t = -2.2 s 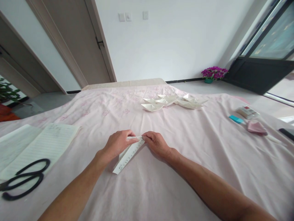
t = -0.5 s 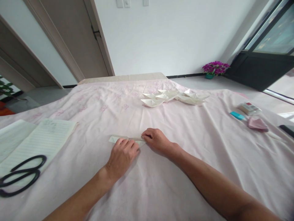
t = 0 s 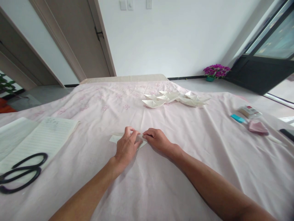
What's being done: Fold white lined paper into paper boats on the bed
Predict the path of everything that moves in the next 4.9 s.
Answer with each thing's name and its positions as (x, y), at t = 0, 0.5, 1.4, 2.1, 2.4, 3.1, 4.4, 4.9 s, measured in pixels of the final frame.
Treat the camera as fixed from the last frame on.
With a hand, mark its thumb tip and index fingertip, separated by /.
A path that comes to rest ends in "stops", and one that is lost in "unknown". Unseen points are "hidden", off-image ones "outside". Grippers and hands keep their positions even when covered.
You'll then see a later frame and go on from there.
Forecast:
left hand: (139, 141)/(139, 134) (139, 137)/(140, 139) (140, 137)/(139, 142) (140, 137)/(139, 138) (143, 150)/(147, 148) (141, 149)/(145, 145) (130, 150)/(133, 148) (136, 143)/(139, 142)
right hand: (145, 137)/(142, 138) (145, 137)/(144, 139) (144, 138)/(143, 140) (145, 140)/(145, 140) (146, 140)/(145, 141) (147, 141)/(145, 143) stops

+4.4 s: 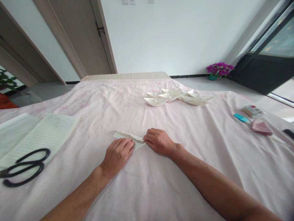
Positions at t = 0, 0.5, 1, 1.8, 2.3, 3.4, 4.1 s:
folded white lined paper: (131, 139) (129, 138) (130, 138) (129, 138) (133, 132) stops
left hand: (132, 147)/(135, 145) (138, 141)/(141, 139) (137, 143)/(138, 146) (138, 149)/(141, 147) (134, 145)/(137, 146) (135, 140)/(137, 140) (133, 131)/(124, 122)
right hand: (147, 140)/(146, 142) (147, 139)/(148, 141) (150, 143)/(148, 145) (153, 143)/(153, 147) (146, 139)/(141, 141) (136, 130)/(130, 127) (136, 130)/(134, 131)

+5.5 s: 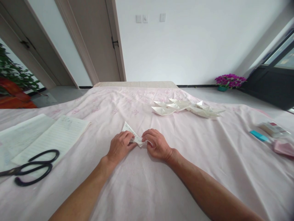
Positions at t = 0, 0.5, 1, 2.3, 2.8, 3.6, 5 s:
folded white lined paper: (136, 137) (133, 135) (133, 133) (129, 132) (129, 132) stops
left hand: (136, 143)/(133, 140) (136, 142)/(131, 139) (134, 141)/(132, 139) (136, 143)/(143, 140) (137, 143)/(145, 139) (135, 143)/(145, 137) (138, 143)/(141, 138)
right hand: (151, 145)/(142, 142) (147, 149)/(141, 148) (143, 142)/(143, 142) (146, 135)/(143, 130) (148, 135)/(143, 131) (146, 136)/(144, 137) (146, 135)/(145, 135)

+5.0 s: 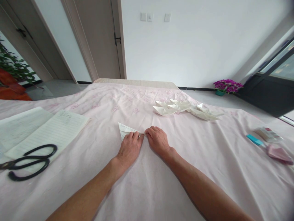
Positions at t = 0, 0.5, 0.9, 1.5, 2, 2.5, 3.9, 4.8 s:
left hand: (139, 141)/(142, 137) (138, 142)/(143, 136) (138, 142)/(143, 137) (138, 142)/(141, 139) (140, 137)/(142, 136) (141, 136)/(142, 136) (139, 134)/(141, 136) (144, 134)/(141, 135)

